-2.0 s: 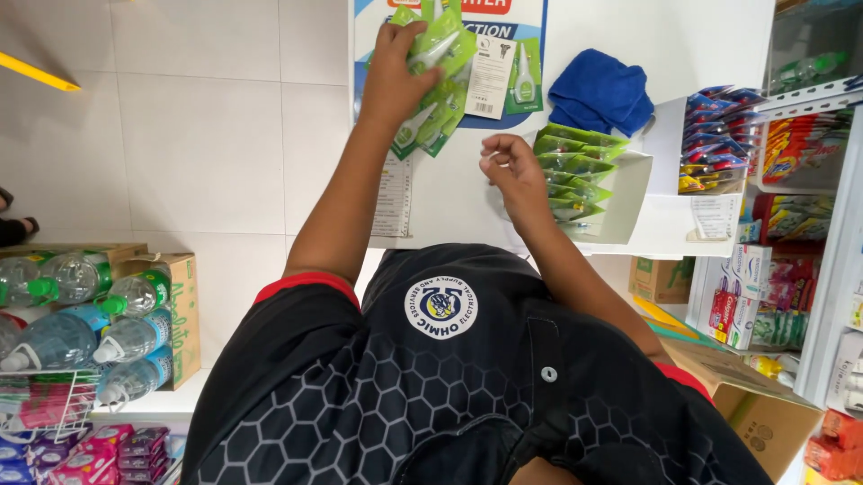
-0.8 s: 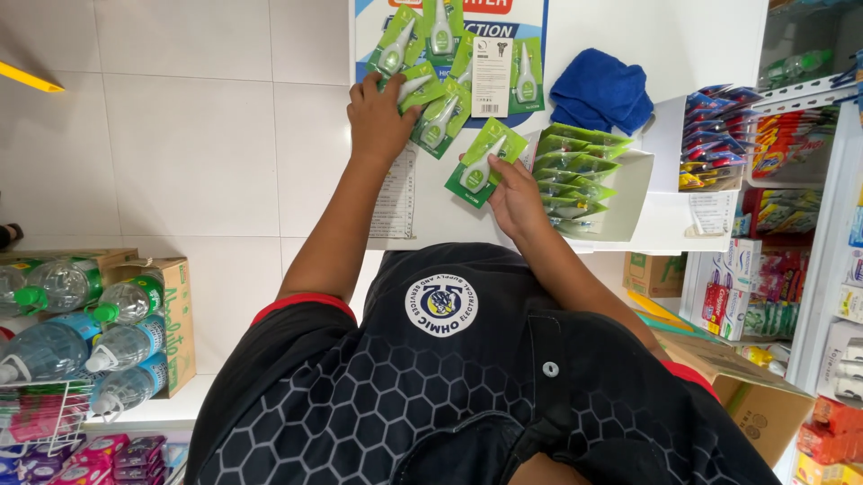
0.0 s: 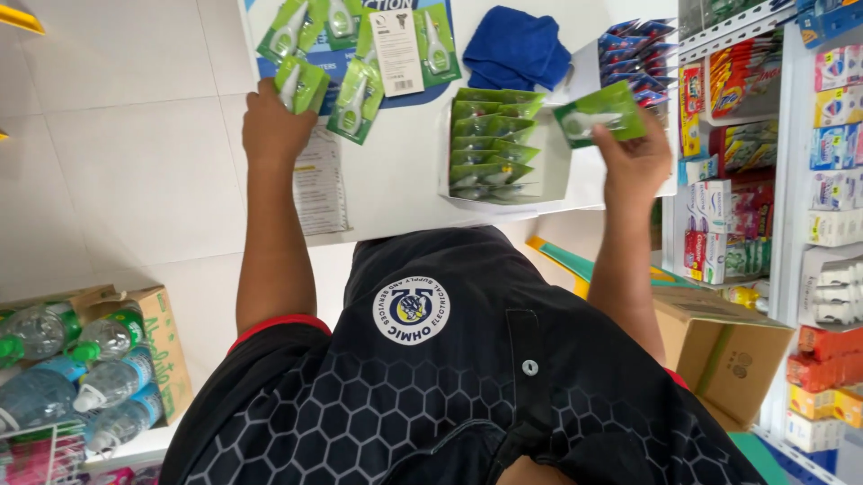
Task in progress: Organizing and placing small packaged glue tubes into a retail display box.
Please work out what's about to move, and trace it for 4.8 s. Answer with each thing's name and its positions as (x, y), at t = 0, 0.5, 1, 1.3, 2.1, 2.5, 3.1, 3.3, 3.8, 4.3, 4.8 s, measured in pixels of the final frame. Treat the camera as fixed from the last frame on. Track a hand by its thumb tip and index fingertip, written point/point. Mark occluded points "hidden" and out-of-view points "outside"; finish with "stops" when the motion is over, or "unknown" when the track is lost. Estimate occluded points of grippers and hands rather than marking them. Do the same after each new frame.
green glue tube pack: (600, 117) (520, 94) (483, 92) (486, 95) hidden hidden hidden hidden hidden hidden hidden
green glue tube pack: (299, 85) (348, 73) (397, 103) (432, 87) (496, 117) (477, 105) (460, 102) (452, 96) (470, 109) (458, 112) (456, 116)
green glue tube pack: hidden hidden (418, 93) (445, 101) (515, 121) (557, 103) (503, 116) (513, 109) (505, 122) (462, 141) (455, 132)
left hand: (309, 119)/(270, 82) (353, 117)/(312, 61) (405, 147)/(366, 87) (441, 131)/(394, 74) (496, 94)/(509, 72) (456, 69)/(471, 49) (438, 81)/(448, 67) (427, 77)/(439, 62) (452, 104)/(455, 105) (435, 115)/(442, 98) (437, 115)/(438, 100)
right hand: (600, 130)/(621, 108) (528, 102)/(529, 84) (500, 90)/(481, 61) (501, 88)/(487, 54) (496, 129)/(513, 83) (566, 101)/(564, 85) (500, 128)/(519, 93) (515, 115)/(530, 77) (531, 107)/(517, 94) (455, 160)/(461, 136) (453, 162)/(447, 148)

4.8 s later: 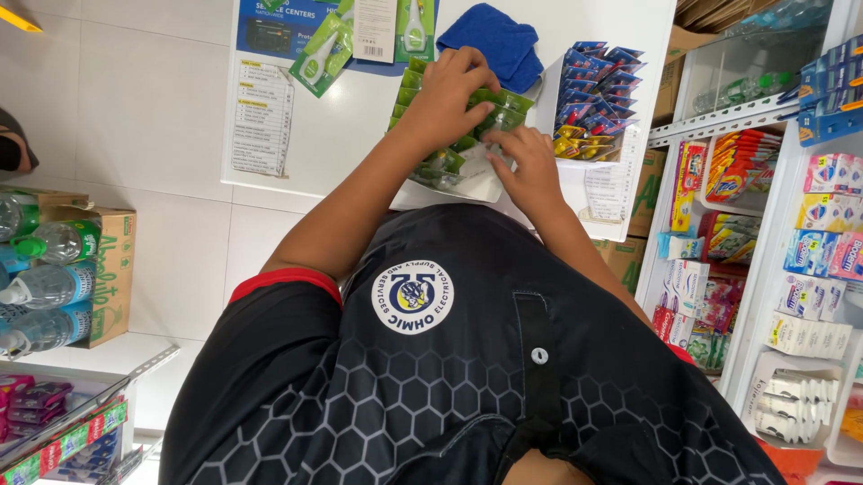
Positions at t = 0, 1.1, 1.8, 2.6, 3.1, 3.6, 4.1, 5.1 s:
green glue tube pack: (498, 129) (507, 144) (481, 120) (499, 131) (499, 128) hidden hidden hidden
green glue tube pack: (322, 54) (322, 54) (322, 54) (322, 54) (322, 54) (322, 54) (383, 38) (384, 1)
left hand: (486, 109)/(492, 94) (451, 116)/(452, 110) (456, 112)/(461, 114) (483, 118)/(482, 119) (483, 118)/(482, 114) (400, 39)/(392, 24) (390, 76)/(362, 32) (387, 42)/outside
right hand: (487, 158)/(485, 142) (530, 149)/(526, 105) (491, 126)/(481, 114) (514, 114)/(517, 111) (517, 114)/(522, 113) (495, 102)/(495, 101) (442, 96)/(437, 92) (427, 112)/(421, 111)

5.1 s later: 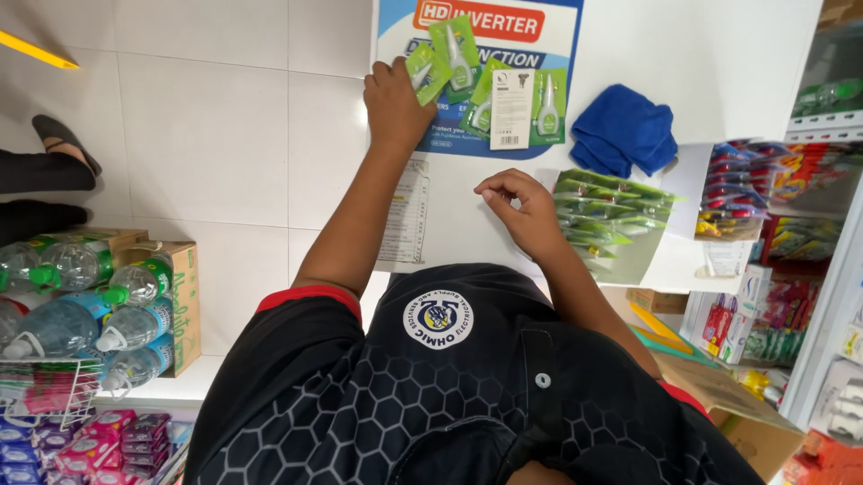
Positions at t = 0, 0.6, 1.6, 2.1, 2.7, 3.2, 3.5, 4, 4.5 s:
green glue tube pack: (426, 73) (525, 156) (650, 238) (591, 281) (624, 249) (601, 242) (616, 238) (620, 200) hidden
green glue tube pack: (419, 65) (504, 168) (636, 194) (583, 204) hidden hidden hidden hidden hidden
green glue pack with white back: (511, 109) (511, 109) hidden hidden hidden hidden hidden hidden (474, 64)
left hand: (427, 103)/(402, 63) (517, 169)/(486, 101) (574, 177)/(544, 124) (534, 196)/(526, 162) (590, 212)/(609, 186) (560, 206)/(569, 184) (568, 205)/(586, 195) (575, 194)/(590, 168) (476, 97)/(467, 65)
right hand: (485, 197)/(478, 194) (546, 185)/(536, 155) (639, 203)/(656, 177) (587, 206)/(582, 189) (582, 195)/(580, 180) (580, 194)/(578, 185) (587, 180)/(580, 175) (615, 171)/(608, 165) (616, 168)/(611, 160)

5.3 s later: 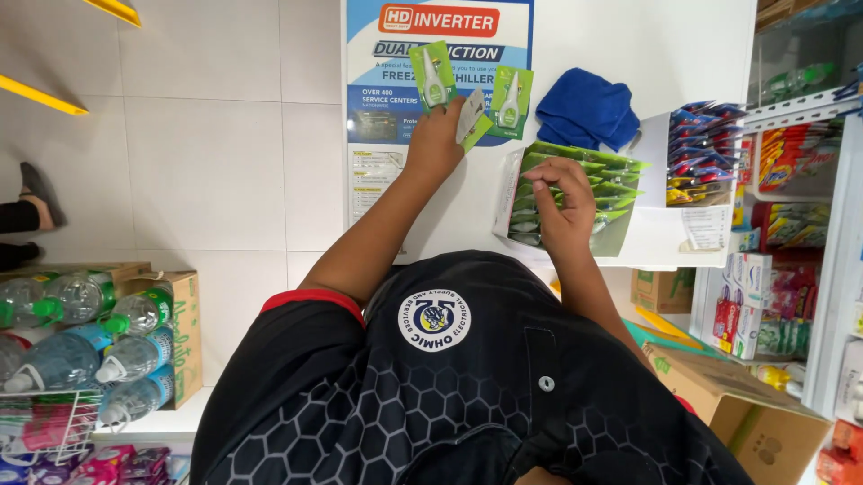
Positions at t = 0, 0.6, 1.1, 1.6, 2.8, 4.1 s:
green glue tube pack: (477, 132) (498, 152) (498, 152) (498, 152) (498, 152) (480, 170)
green glue pack with white back: (468, 116) (483, 120) (682, 197) (665, 215) (630, 193) hidden
left hand: (453, 143)/(460, 100) (479, 144)/(477, 97) (618, 251)/(662, 203) (639, 212)/(678, 183) (616, 191)/(625, 186) (475, 182)/(455, 162)
right hand: (533, 179)/(526, 176) (531, 190)/(531, 174) (691, 216)/(699, 205) (677, 222)/(676, 210) (617, 218)/(635, 180) (602, 212)/(599, 200)

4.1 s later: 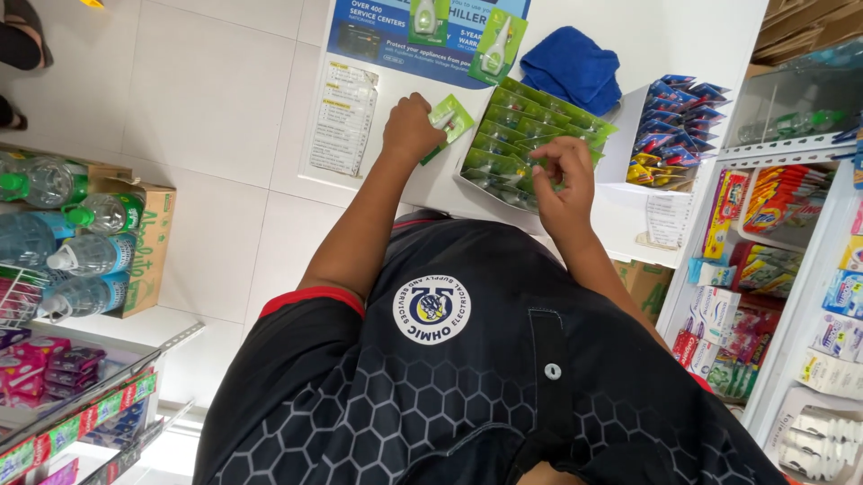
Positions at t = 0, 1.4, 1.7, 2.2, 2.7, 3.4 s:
green glue tube pack: (429, 18) (429, 18) (429, 18) (429, 18) (441, 0) (555, 77)
green glue tube pack: (446, 125) (575, 187) (564, 203) (563, 190) hidden hidden
left hand: (439, 137)/(424, 112) (557, 179)/(589, 163) (547, 192)/(553, 193) (551, 199)/(557, 187) (450, 33)/outside (536, 120)/(554, 57)
right hand: (534, 173)/(532, 158) (572, 201)/(579, 182) (556, 200)/(563, 200) (581, 187)/(579, 180) (556, 153)/(557, 147) (546, 157)/(570, 123)

